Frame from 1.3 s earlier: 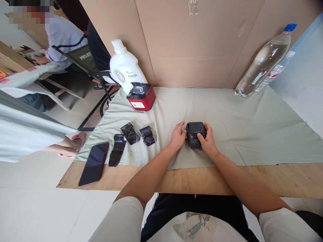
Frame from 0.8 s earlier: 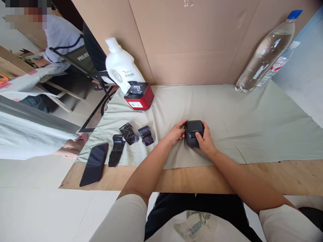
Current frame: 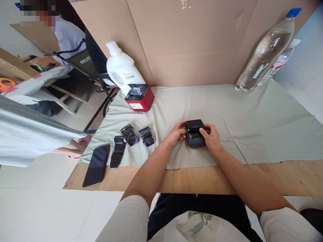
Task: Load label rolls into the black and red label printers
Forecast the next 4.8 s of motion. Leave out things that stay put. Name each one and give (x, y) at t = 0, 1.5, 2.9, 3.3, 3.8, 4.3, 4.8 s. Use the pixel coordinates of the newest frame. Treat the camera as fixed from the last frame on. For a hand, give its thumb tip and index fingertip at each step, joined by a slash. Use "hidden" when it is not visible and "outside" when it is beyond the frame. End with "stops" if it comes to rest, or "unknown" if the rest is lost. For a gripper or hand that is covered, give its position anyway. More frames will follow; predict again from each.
small black label printer: (195, 134) (196, 134) (195, 131) (195, 131) (196, 127) stops
white label roll with black tail: hidden (198, 127) (142, 156) stops
black label roll with short printed tail: (146, 136) (146, 136) (146, 136) (164, 128) (195, 133) (198, 133) (198, 135)
left hand: (186, 132)/(188, 123) (195, 129)/(196, 126) (142, 142)/(144, 140) (161, 128)/(161, 121) (196, 130)/(197, 126) (196, 127)/(197, 123) (198, 129)/(198, 127)
right hand: (200, 129)/(203, 126) (203, 128)/(201, 124) (194, 138)/(198, 133) (196, 137)/(199, 133) (198, 137)/(203, 129) stops

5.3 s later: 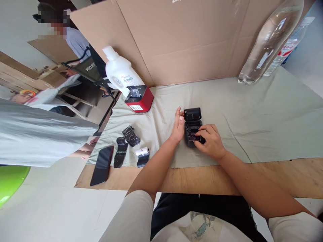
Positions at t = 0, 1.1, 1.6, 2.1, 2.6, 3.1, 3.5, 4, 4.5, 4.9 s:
small black label printer: (193, 128) (194, 124) (246, 89) (249, 93) stops
red label printer with black lid: (139, 99) (139, 99) (139, 99) (139, 99) (144, 99) (189, 119) (196, 124) stops
left hand: (180, 115)/(182, 107) (184, 126)/(184, 122) (201, 148)/(201, 132) (156, 104)/(142, 97) (149, 101)/(132, 94) (196, 129)/(180, 115) (200, 141)/(184, 127) (181, 125)/(179, 114) (182, 129)/(185, 118) (182, 128)/(179, 109)
right hand: (196, 139)/(195, 137) (192, 132)/(194, 114) (239, 95)/(253, 85) (203, 123)/(205, 115) (203, 122)/(204, 114) (203, 121)/(205, 114) (207, 120)/(204, 115) (210, 121)/(206, 111) (198, 130)/(198, 127) (199, 131)/(209, 113)

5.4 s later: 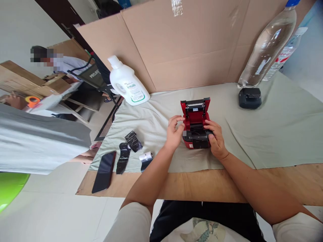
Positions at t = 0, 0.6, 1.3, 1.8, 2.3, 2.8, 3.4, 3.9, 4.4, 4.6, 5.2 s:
red label printer with black lid: (196, 126) (197, 127) (196, 128) (197, 128) (198, 126) (198, 126) (199, 128) (198, 129) (198, 129) (197, 128) (144, 102)
black label roll with scratched tail: (133, 141) (133, 141) (133, 141) (137, 141) (198, 134) (198, 135) hidden hidden hidden hidden hidden
black label roll with long flat tail: (198, 134) (200, 130) (145, 138) (150, 136) stops
left hand: (184, 125)/(187, 119) (198, 127)/(201, 121) (139, 129)/(138, 125) (137, 138)/(135, 133) (202, 130)/(199, 123) (201, 117)/(200, 118) (189, 136)/(191, 126) (190, 139)/(189, 128) (188, 137)/(187, 124) (189, 139)/(182, 122) (135, 99)/(138, 99)
right hand: (211, 134)/(203, 128) (211, 135)/(204, 128) (210, 135)/(204, 128) (209, 135)/(204, 128) (209, 135)/(208, 124) (203, 142)/(201, 136) (197, 144)/(200, 137) (195, 144)/(202, 130) (215, 127)/(207, 123) (214, 129)/(205, 122) (194, 147)/(192, 139)

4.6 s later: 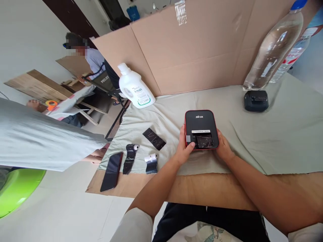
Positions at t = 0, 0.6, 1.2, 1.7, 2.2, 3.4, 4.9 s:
small black label printer: (256, 101) (256, 101) (256, 101) (256, 101) (249, 99) (205, 141) (207, 141)
red label printer with black lid: (201, 131) (150, 105) (147, 106) stops
left hand: (193, 142)/(186, 125) (141, 102)/(144, 103) (154, 113)/(153, 111) (199, 148)/(200, 139) (199, 148)/(200, 139) (192, 143)/(195, 132) (197, 138)/(197, 133)
right hand: (218, 132)/(209, 125) (198, 150)/(196, 141) (193, 158)/(191, 144) (215, 146)/(212, 139) (241, 102)/(257, 93) (205, 144)/(208, 136) (213, 136)/(213, 130)

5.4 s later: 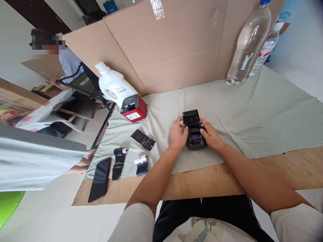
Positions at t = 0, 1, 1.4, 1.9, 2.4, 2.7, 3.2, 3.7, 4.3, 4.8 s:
black label roll with short printed tail: (195, 136) (196, 133) (154, 163) (150, 160) stops
black label roll with long flat tail: (143, 140) (143, 140) (143, 140) (145, 140) (197, 149) (199, 142) (199, 142) (199, 142) hidden hidden
left hand: (186, 128)/(184, 117) (195, 130)/(196, 124) (158, 158)/(159, 152) (141, 135)/(140, 129) (190, 136)/(190, 131) (196, 130)/(197, 129) (190, 121)/(188, 118) (187, 132)/(190, 126) (188, 135)/(192, 131) (186, 134)/(187, 129)
right hand: (200, 128)/(197, 118) (203, 126)/(199, 122) (201, 127)/(198, 123) (201, 127)/(198, 123) (200, 128)/(198, 123) (202, 126)/(198, 123) (200, 129)/(198, 122) (203, 128)/(202, 120) (194, 135)/(193, 135) (189, 137)/(190, 120)

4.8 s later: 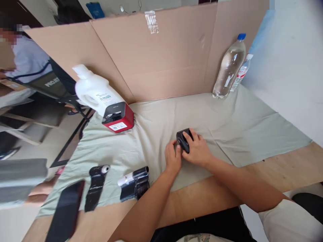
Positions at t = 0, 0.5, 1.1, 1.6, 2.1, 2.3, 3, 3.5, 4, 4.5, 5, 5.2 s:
small black label printer: (185, 140) (221, 102) (224, 104) stops
red label printer with black lid: (118, 118) (118, 118) (117, 118) (143, 117) (185, 139) (185, 138) (184, 139) (183, 136) stops
black label roll with scratched tail: hidden hidden hidden hidden hidden hidden (184, 142) (184, 142) (186, 141) (179, 154) (119, 176) (118, 175)
left hand: (180, 146)/(179, 141) (201, 164)/(195, 148) (98, 120)/(104, 121) (133, 122)/(136, 118) (176, 147)/(172, 140) (172, 144)/(167, 135) (174, 144)/(166, 123) (171, 136)/(176, 126) (184, 137)/(184, 136) (180, 152)/(179, 141) (126, 173)/(129, 163) (116, 167)/(118, 157)
right hand: (183, 149)/(183, 131) (216, 108)/(223, 98) (122, 125)/(125, 113) (152, 130)/(152, 112) (198, 157)/(198, 139) (198, 147)/(199, 130) (188, 149)/(187, 147) (202, 143)/(194, 134) (201, 143)/(193, 136) (201, 143)/(193, 137) stops

